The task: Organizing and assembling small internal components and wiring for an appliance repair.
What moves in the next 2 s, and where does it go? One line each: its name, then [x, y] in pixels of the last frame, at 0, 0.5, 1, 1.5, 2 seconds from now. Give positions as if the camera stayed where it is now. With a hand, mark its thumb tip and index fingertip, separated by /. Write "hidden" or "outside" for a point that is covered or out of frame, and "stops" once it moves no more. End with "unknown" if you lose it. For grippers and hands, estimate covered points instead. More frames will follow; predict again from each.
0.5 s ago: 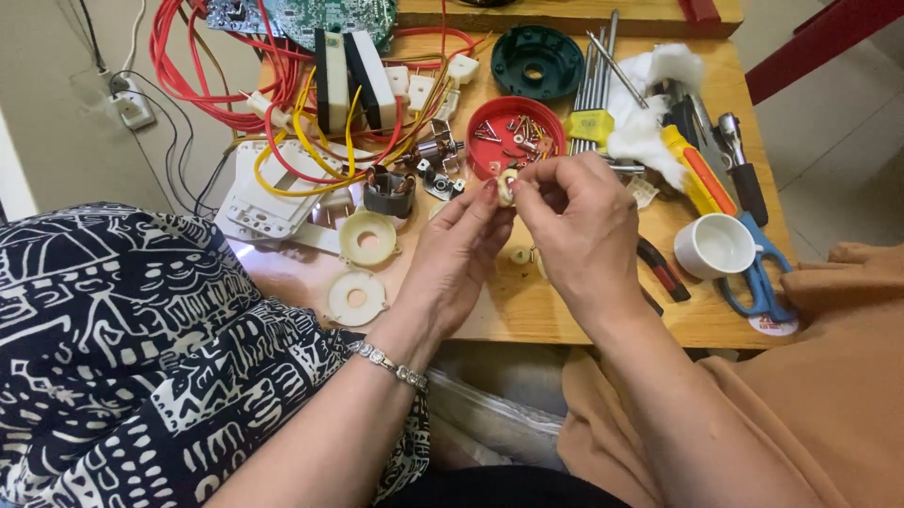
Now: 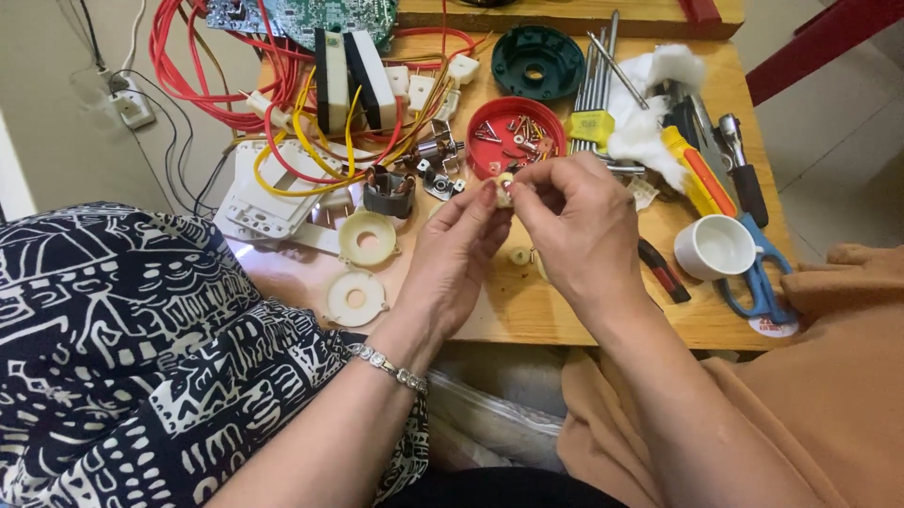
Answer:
small cream plastic gear: [504, 189] [493, 195] [517, 205] [501, 181] [517, 206]
left hand: [491, 186]/[497, 188] [475, 182]/[490, 202] [507, 191]/[507, 180] [478, 177]/[492, 172] [516, 199]/[504, 165]
right hand: [521, 193]/[516, 184] [511, 195]/[497, 185] [519, 204]/[525, 207] [513, 200]/[517, 177] [524, 208]/[524, 211]

